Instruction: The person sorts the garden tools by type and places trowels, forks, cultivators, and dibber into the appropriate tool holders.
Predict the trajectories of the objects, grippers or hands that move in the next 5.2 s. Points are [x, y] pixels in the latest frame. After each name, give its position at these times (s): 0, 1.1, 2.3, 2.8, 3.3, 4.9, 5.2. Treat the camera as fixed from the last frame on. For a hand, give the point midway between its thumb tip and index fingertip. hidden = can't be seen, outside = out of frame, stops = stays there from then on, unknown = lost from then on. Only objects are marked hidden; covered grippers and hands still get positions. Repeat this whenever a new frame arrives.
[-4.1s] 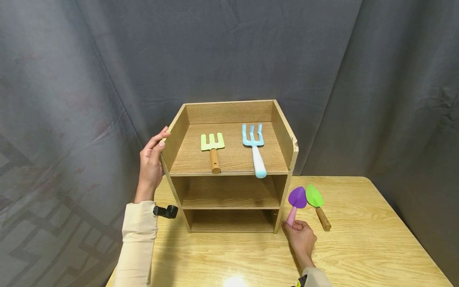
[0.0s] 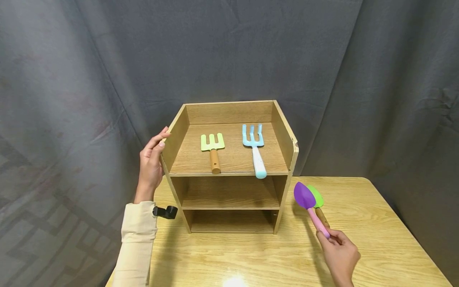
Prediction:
purple trowel with pink handle: [311, 209] [312, 213] hidden hidden [316, 236] [290, 233] [284, 227]
right hand: [327, 233] [332, 241] unknown

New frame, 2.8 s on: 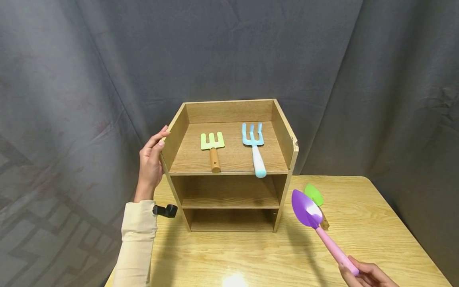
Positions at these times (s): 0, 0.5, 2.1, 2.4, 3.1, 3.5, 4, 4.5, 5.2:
purple trowel with pink handle: hidden [316, 235] [290, 232] [284, 226] [275, 211] [268, 202] [266, 195] [268, 192] [266, 186]

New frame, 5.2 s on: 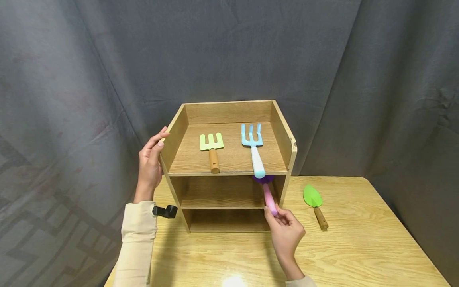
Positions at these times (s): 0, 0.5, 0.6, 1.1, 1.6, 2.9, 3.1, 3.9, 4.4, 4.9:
right hand: [273, 212] [268, 208] [268, 207] [267, 207] [266, 207] [265, 204] [267, 204] [273, 208] [281, 209] [292, 211]

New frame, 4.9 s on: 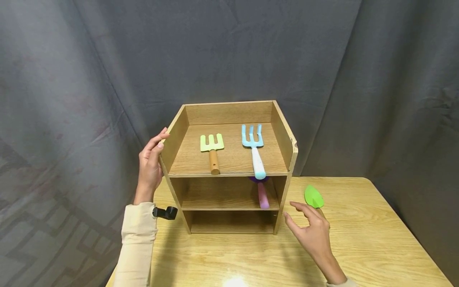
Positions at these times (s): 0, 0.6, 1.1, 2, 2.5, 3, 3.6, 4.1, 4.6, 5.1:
right hand: [293, 212] [303, 217] [315, 218] [328, 218] [334, 217] [337, 216] [335, 219] [333, 224] stops

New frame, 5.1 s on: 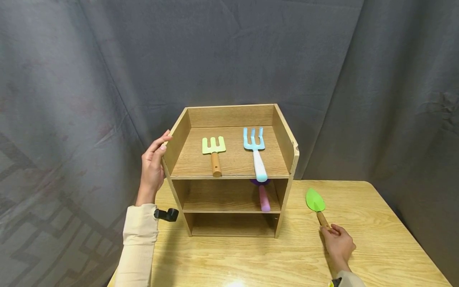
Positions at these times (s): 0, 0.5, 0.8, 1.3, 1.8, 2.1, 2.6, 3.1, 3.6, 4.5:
right hand: [333, 229] [332, 230] [334, 231] [335, 231] [336, 230] [337, 230] [340, 230] [342, 231] [344, 233] [347, 241]

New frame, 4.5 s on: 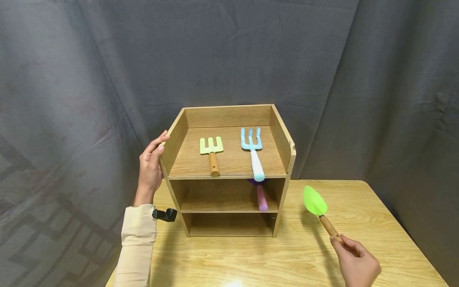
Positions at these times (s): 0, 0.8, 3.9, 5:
green trowel with wooden handle: [321, 215] [323, 220] [287, 236] [260, 225]
right hand: [343, 239] [351, 245] [325, 262] [288, 254]

